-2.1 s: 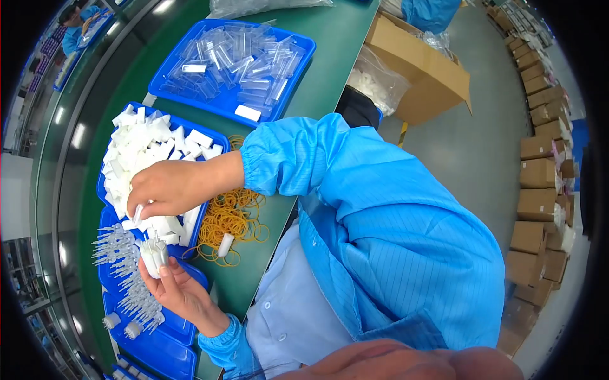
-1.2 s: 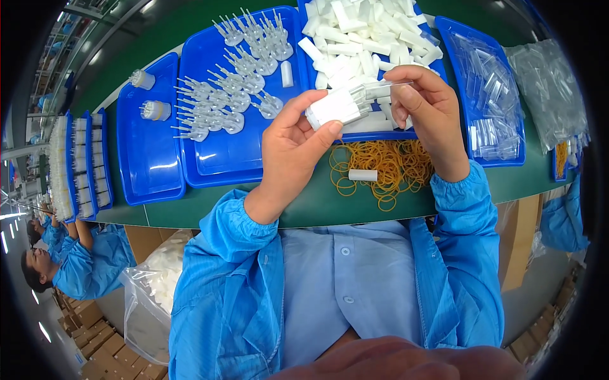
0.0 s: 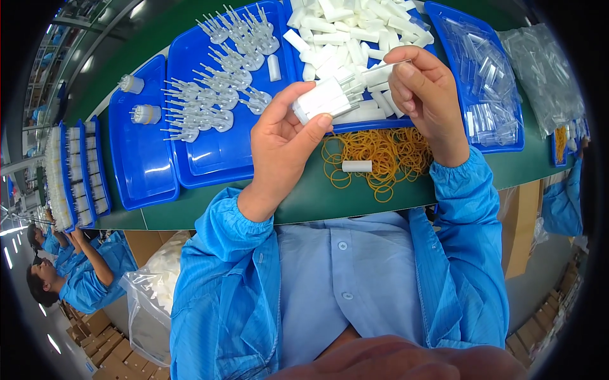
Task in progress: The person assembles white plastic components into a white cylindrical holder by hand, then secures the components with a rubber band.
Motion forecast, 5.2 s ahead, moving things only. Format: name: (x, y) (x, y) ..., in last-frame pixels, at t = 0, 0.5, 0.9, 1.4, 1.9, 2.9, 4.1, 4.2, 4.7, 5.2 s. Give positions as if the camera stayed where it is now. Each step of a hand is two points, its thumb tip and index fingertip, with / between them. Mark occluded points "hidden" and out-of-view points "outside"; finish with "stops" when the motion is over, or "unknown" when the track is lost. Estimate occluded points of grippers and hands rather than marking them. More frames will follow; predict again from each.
clear plastic sleeve piece: (383, 72) (387, 66) (390, 61) (392, 63) (380, 75) (369, 87) (356, 91) (366, 93) stops
right hand: (403, 66)/(385, 59) (404, 69)/(383, 53) (405, 61)/(388, 50) (404, 70)/(390, 50) (402, 64)/(381, 57) (386, 81)/(368, 73) (362, 93)/(350, 87) (378, 94)/(367, 86) (380, 86)/(365, 77) (383, 85)/(368, 76)

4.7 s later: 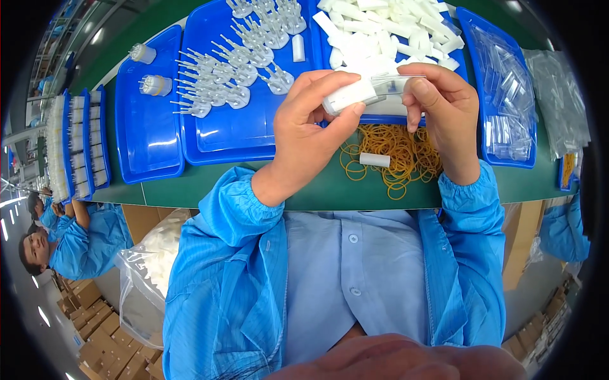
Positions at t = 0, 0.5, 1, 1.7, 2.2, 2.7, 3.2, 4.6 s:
clear plastic sleeve piece: (398, 84) (398, 84) (400, 84) (399, 96) (406, 95) (402, 90) (401, 91) (393, 89)
left hand: (358, 110)/(356, 77) (362, 109)/(360, 76) (359, 109)/(361, 79) (356, 115)/(354, 99) (357, 113)/(354, 80) (359, 109)/(357, 79) (360, 107)/(358, 79) (354, 96)/(354, 80)
right hand: (414, 81)/(399, 69) (417, 81)/(402, 69) (412, 87)/(400, 67) (410, 112)/(408, 92) (416, 109)/(409, 88) (411, 96)/(400, 74) (410, 94)/(400, 73) (408, 90)/(393, 72)

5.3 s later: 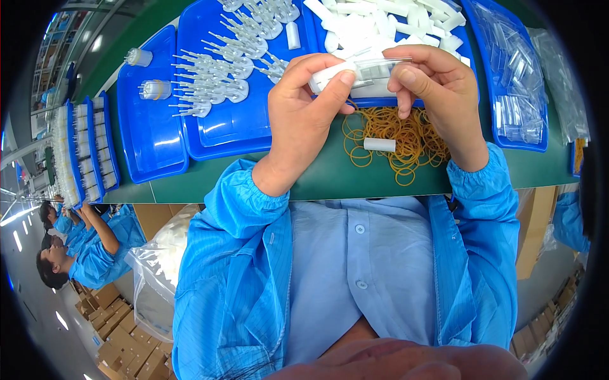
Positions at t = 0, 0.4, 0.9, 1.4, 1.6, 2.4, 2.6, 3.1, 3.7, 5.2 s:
white cylindrical holder with pins and white inserts: (338, 76) (339, 75) (344, 76) (373, 81) (377, 85) (381, 88) (377, 88) stops
clear plastic sleeve piece: (382, 69) (380, 70) (381, 67) (403, 53) (403, 55) (398, 46) (397, 46) (392, 46) (389, 44) (383, 52)
left hand: (348, 77)/(346, 63) (340, 73)/(340, 60) (345, 78)/(349, 66) (369, 98)/(361, 58) (376, 106)/(364, 61) (366, 94)/(367, 65) (367, 97)/(365, 65) unknown
right hand: (399, 71)/(383, 51) (397, 73)/(383, 50) (400, 68)/(382, 47) (418, 49)/(400, 26) (416, 57)/(406, 23) (381, 125)/(418, 13) (378, 121)/(406, 3) (379, 115)/(387, 17) (374, 121)/(397, 6) (376, 110)/(388, 28)

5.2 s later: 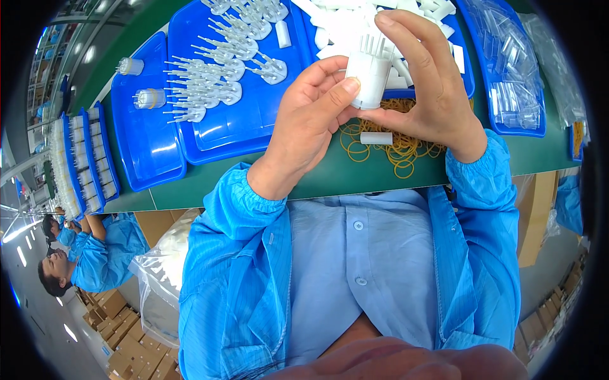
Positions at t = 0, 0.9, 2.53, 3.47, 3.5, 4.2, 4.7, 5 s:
white cylindrical holder with pins and white inserts: (368, 77) (364, 73) (346, 60) (318, 59) (322, 59) (362, 70) (345, 68) (343, 67)
clear plastic sleeve piece: hidden hidden hidden (495, 16) (502, 28) (519, 54) (402, 41) (405, 41)
left hand: (347, 75)/(359, 60) (346, 75)/(355, 56) (320, 58)/(343, 46) (315, 71)/(307, 40) (314, 73)/(305, 42) (356, 88)/(352, 49) (349, 87)/(339, 54) (349, 87)/(336, 51)
right hand: (370, 104)/(376, 20) (371, 97)/(364, 49) (493, 58)/(493, 51) (481, 31)/(485, 16) (498, 31)/(504, 19) (528, 50)/(526, 45) (418, 50)/(404, 22) (416, 55)/(410, 27)

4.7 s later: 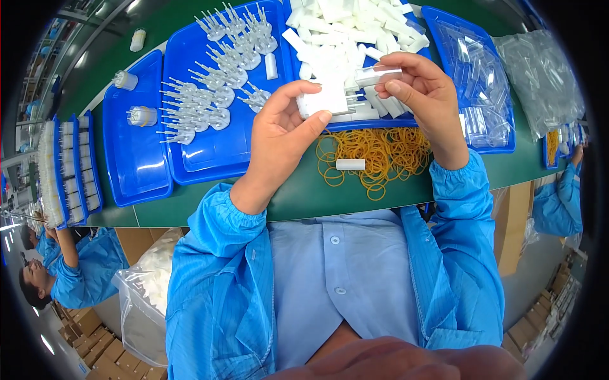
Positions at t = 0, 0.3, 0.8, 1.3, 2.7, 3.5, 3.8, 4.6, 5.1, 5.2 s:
clear plastic sleeve piece: (378, 76) (380, 76) (375, 94) (376, 92) (369, 96) (368, 99) (369, 103) (364, 100) stops
left hand: (328, 118)/(322, 88) (328, 118)/(319, 85) (329, 116)/(323, 83) (329, 119)/(322, 83) (333, 121)/(328, 87) (332, 120)/(337, 98) (332, 118)/(334, 99) (330, 115)/(326, 95) stops
right hand: (391, 84)/(381, 58) (389, 88)/(385, 63) (386, 103)/(380, 79) (388, 100)/(380, 76) (379, 106)/(372, 80) (382, 109)/(373, 94) (381, 110)/(371, 90) (372, 108)/(366, 82) stops

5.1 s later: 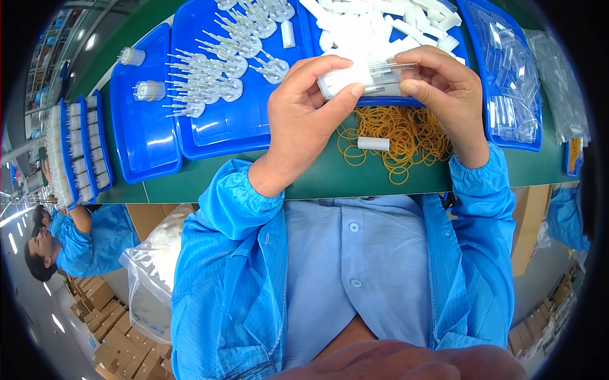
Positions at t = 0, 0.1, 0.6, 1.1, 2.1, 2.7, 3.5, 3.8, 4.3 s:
white cylindrical holder with pins and white inserts: (347, 80) (347, 80) (366, 84) (368, 84) (371, 92) (373, 92) (375, 97) (375, 95) (368, 89)
clear plastic sleeve piece: (393, 73) (393, 73) (394, 56) (390, 47) (389, 57) (389, 55) (385, 60) (384, 59) (375, 56)
left hand: (357, 91)/(350, 64) (357, 92)/(350, 66) (366, 100)/(358, 63) (369, 97)/(352, 58) (371, 98)/(361, 66) (352, 84)/(361, 65) (363, 90)/(370, 65) (365, 91)/(366, 64) (361, 85)/(359, 60)
right hand: (405, 86)/(396, 57) (404, 85)/(395, 55) (410, 68)/(407, 39) (365, 111)/(399, 20) (367, 121)/(392, 34) (372, 117)/(397, 31) (374, 124)/(389, 36) (374, 117)/(385, 38) (376, 115)/(379, 48)

